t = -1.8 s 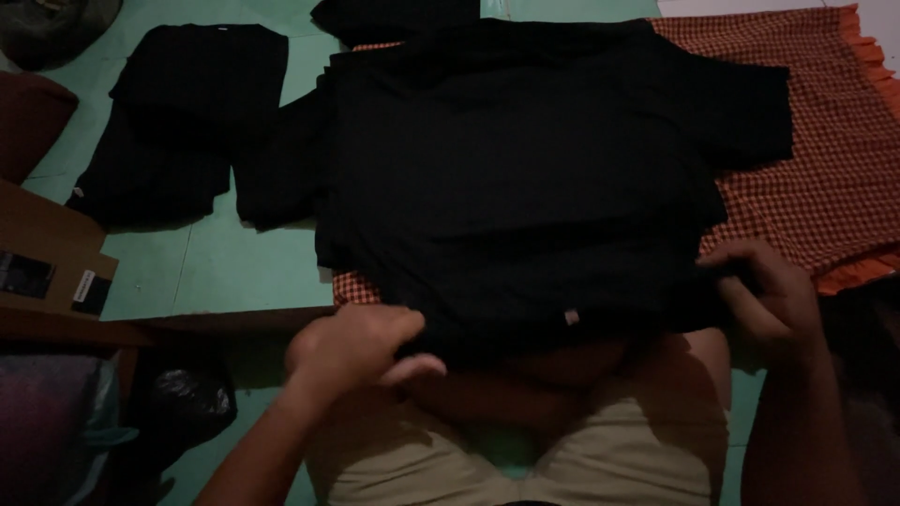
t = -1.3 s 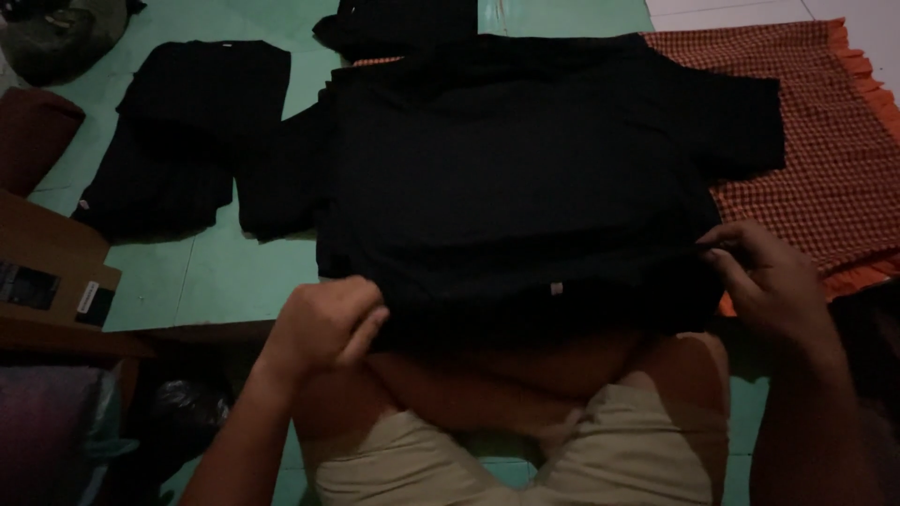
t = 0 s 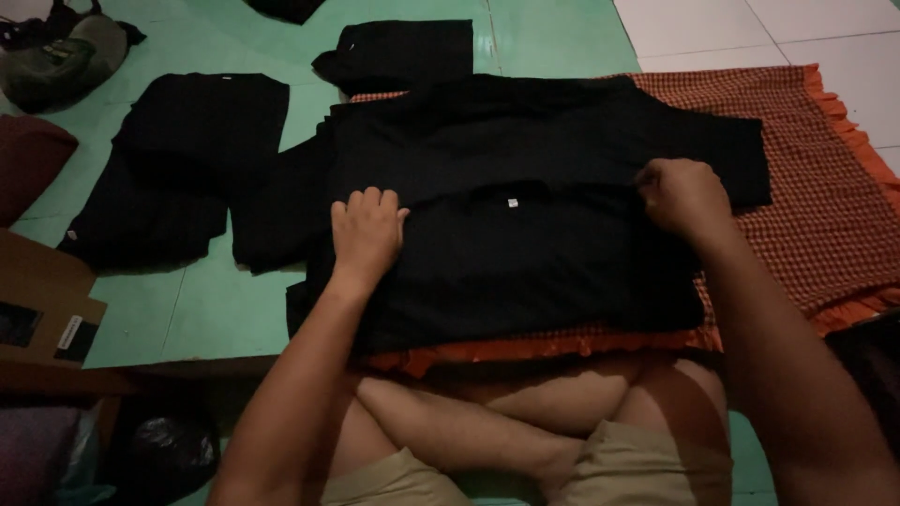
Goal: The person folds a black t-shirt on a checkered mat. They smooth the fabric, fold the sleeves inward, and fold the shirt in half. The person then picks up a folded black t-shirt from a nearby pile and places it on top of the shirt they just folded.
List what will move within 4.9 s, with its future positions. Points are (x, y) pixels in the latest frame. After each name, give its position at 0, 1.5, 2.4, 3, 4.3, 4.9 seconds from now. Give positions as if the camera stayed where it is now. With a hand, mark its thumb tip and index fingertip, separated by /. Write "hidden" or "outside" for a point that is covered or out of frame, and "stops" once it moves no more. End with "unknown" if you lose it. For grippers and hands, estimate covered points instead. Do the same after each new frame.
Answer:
black t-shirt: (513, 256) (509, 236) (513, 210) (504, 207) (498, 196) (502, 198)
left hand: (407, 214)/(388, 211) (392, 190)/(372, 191) (378, 139)/(357, 148) (408, 140)/(390, 139) (380, 287)/(393, 264) (349, 278)/(346, 268)
right hand: (645, 190)/(644, 181) (630, 173)/(641, 138) (626, 109)/(631, 102) (578, 121)/(586, 113) (647, 262)/(642, 234) (670, 248)/(664, 242)

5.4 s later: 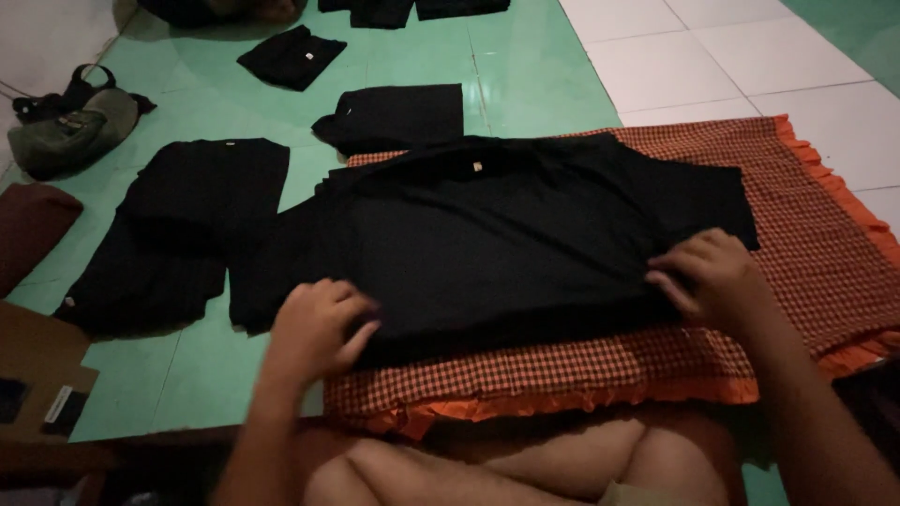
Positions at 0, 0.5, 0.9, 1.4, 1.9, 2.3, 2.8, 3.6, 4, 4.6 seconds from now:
left hand: (374, 328)/(373, 309) (543, 323)/(545, 280) (538, 311)/(546, 281) (461, 282)/(456, 262) (303, 284)/(293, 277) (277, 265)/(281, 278) (273, 258)/(269, 256) (259, 236)/(251, 247) (291, 271)/(261, 270) (285, 276)/(266, 277)
right hand: (651, 278)/(654, 267) (582, 164)/(582, 142) (600, 125)/(606, 121) (532, 146)/(525, 131) (390, 182)/(388, 171) (305, 223)/(309, 211) (314, 231)/(311, 222) (278, 188)/(272, 182) (281, 215)/(263, 209) (301, 230)/(279, 223)

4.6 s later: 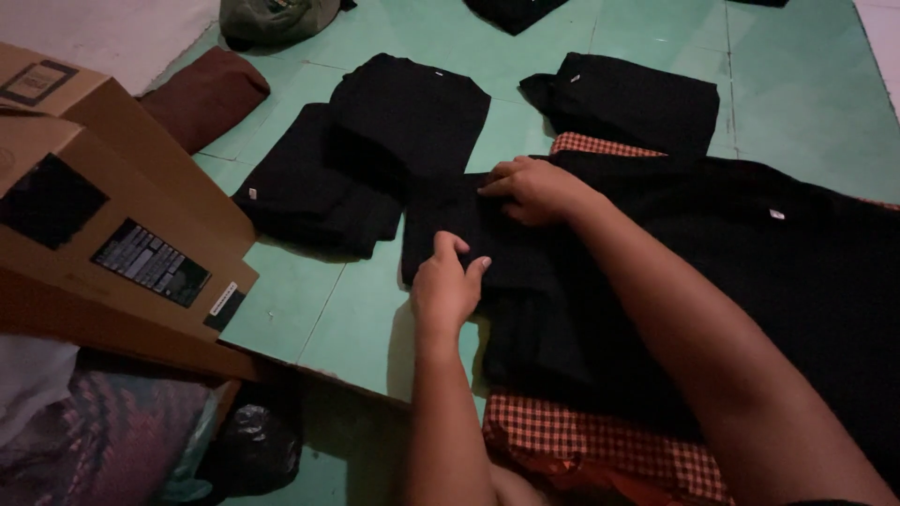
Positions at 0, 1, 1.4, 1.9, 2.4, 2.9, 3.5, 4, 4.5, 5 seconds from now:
black t-shirt: (724, 316) (727, 312) (732, 320) (732, 320) (732, 320) (706, 308) (733, 313) (709, 315) (699, 312) (717, 314)
left hand: (485, 262)/(461, 254) (531, 233)/(510, 212) (584, 316)/(547, 231) (686, 364)/(645, 286) (754, 282)/(740, 208) (726, 260)/(723, 184) (717, 260)/(724, 186) (821, 296)/(825, 276) outside outside
right hand: (505, 210)/(482, 193) (563, 221)/(564, 185) (621, 266)/(621, 209) (812, 375)/(870, 322) (815, 342)/(844, 287) (795, 217)/(816, 198) (846, 233)/(862, 206) outside outside outside

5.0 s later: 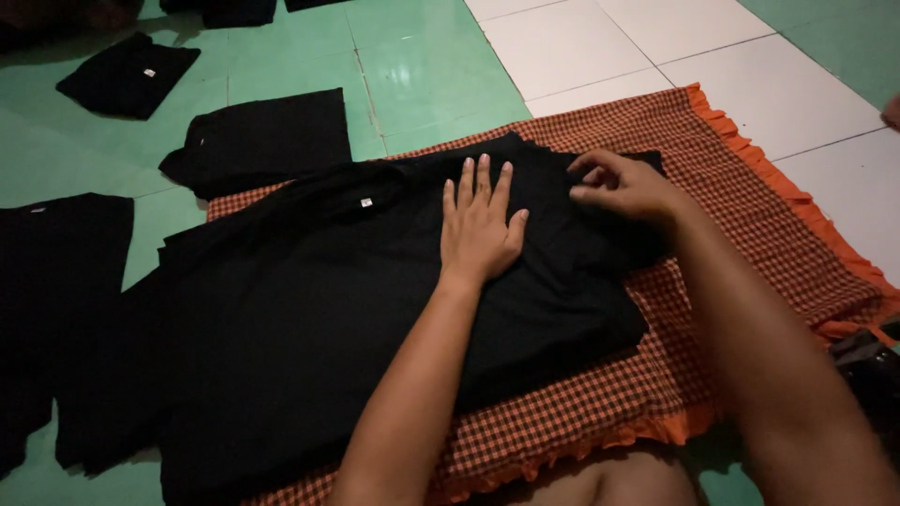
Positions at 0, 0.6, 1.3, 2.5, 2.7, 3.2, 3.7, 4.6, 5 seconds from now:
left hand: (528, 213)/(508, 164) (528, 213)/(509, 162) (530, 209)/(500, 161) (497, 218)/(476, 178) (481, 198)/(467, 172) (367, 295)/(293, 227) (299, 357)/(243, 312) (145, 368)/(136, 342) (122, 371)/(115, 344)
right hand: (573, 199)/(574, 171) (590, 198)/(585, 175) (594, 190)/(588, 160) (545, 225)/(547, 178) (555, 224)/(561, 153) (414, 264)/(422, 189) (446, 335)/(447, 257) (252, 296)/(226, 253) (179, 363)/(145, 321)

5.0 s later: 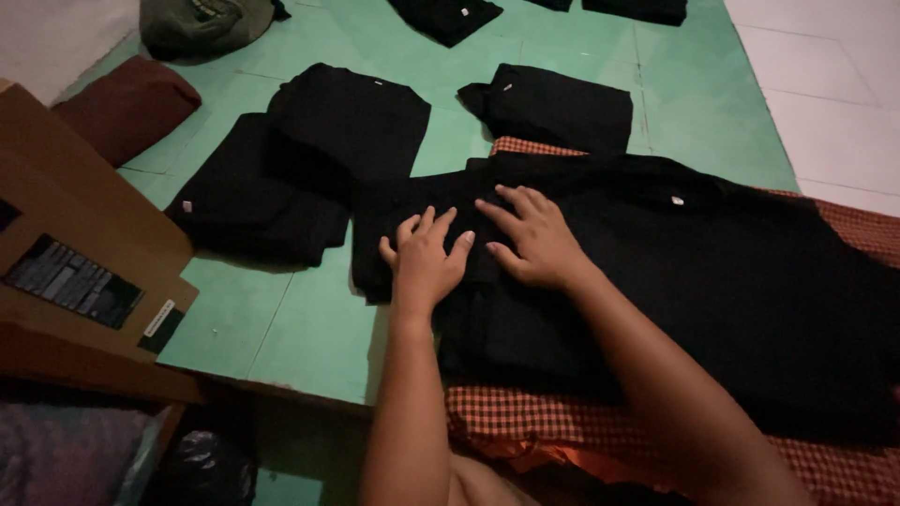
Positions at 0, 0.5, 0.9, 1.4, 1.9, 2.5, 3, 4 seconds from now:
left hand: (470, 235)/(452, 212) (437, 239)/(412, 216) (537, 271)/(527, 251) (638, 341)/(592, 266) (685, 383)/(649, 304) (690, 364)/(661, 309) (682, 335)/(646, 270) (543, 314)/(508, 245)
right hand: (489, 251)/(479, 206) (464, 269)/(467, 217) (600, 277)/(603, 221) (745, 363)/(785, 300) (735, 380)/(785, 315) (747, 362)/(767, 318) (697, 239)/(745, 188) (528, 250)/(521, 203)

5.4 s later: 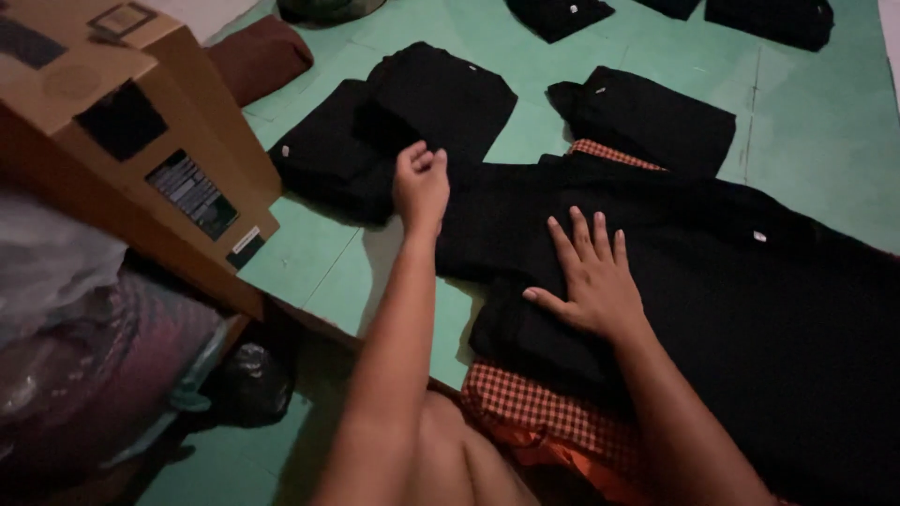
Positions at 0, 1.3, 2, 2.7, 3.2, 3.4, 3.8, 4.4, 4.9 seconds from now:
folded black t-shirt: (436, 105) (572, 80) (668, 283) (742, 362) (760, 383) (756, 379) (749, 378) (782, 379) (782, 399)
left hand: (444, 155)/(425, 148) (532, 37)/(530, 7) (584, 234)/(642, 245) (715, 416)/(699, 396) (701, 405)/(653, 366) (695, 424)/(667, 370) (648, 426)/(678, 420) (668, 412)/(695, 400) (742, 479)/(701, 434)
right hand: (526, 296)/(552, 221) (552, 282)/(639, 199) (665, 256)/(694, 217) (841, 324)/(865, 299) (845, 422)/(875, 421) (773, 493)/(791, 443) (775, 467)/(781, 451) (840, 479)/(833, 470) outside/(809, 491)

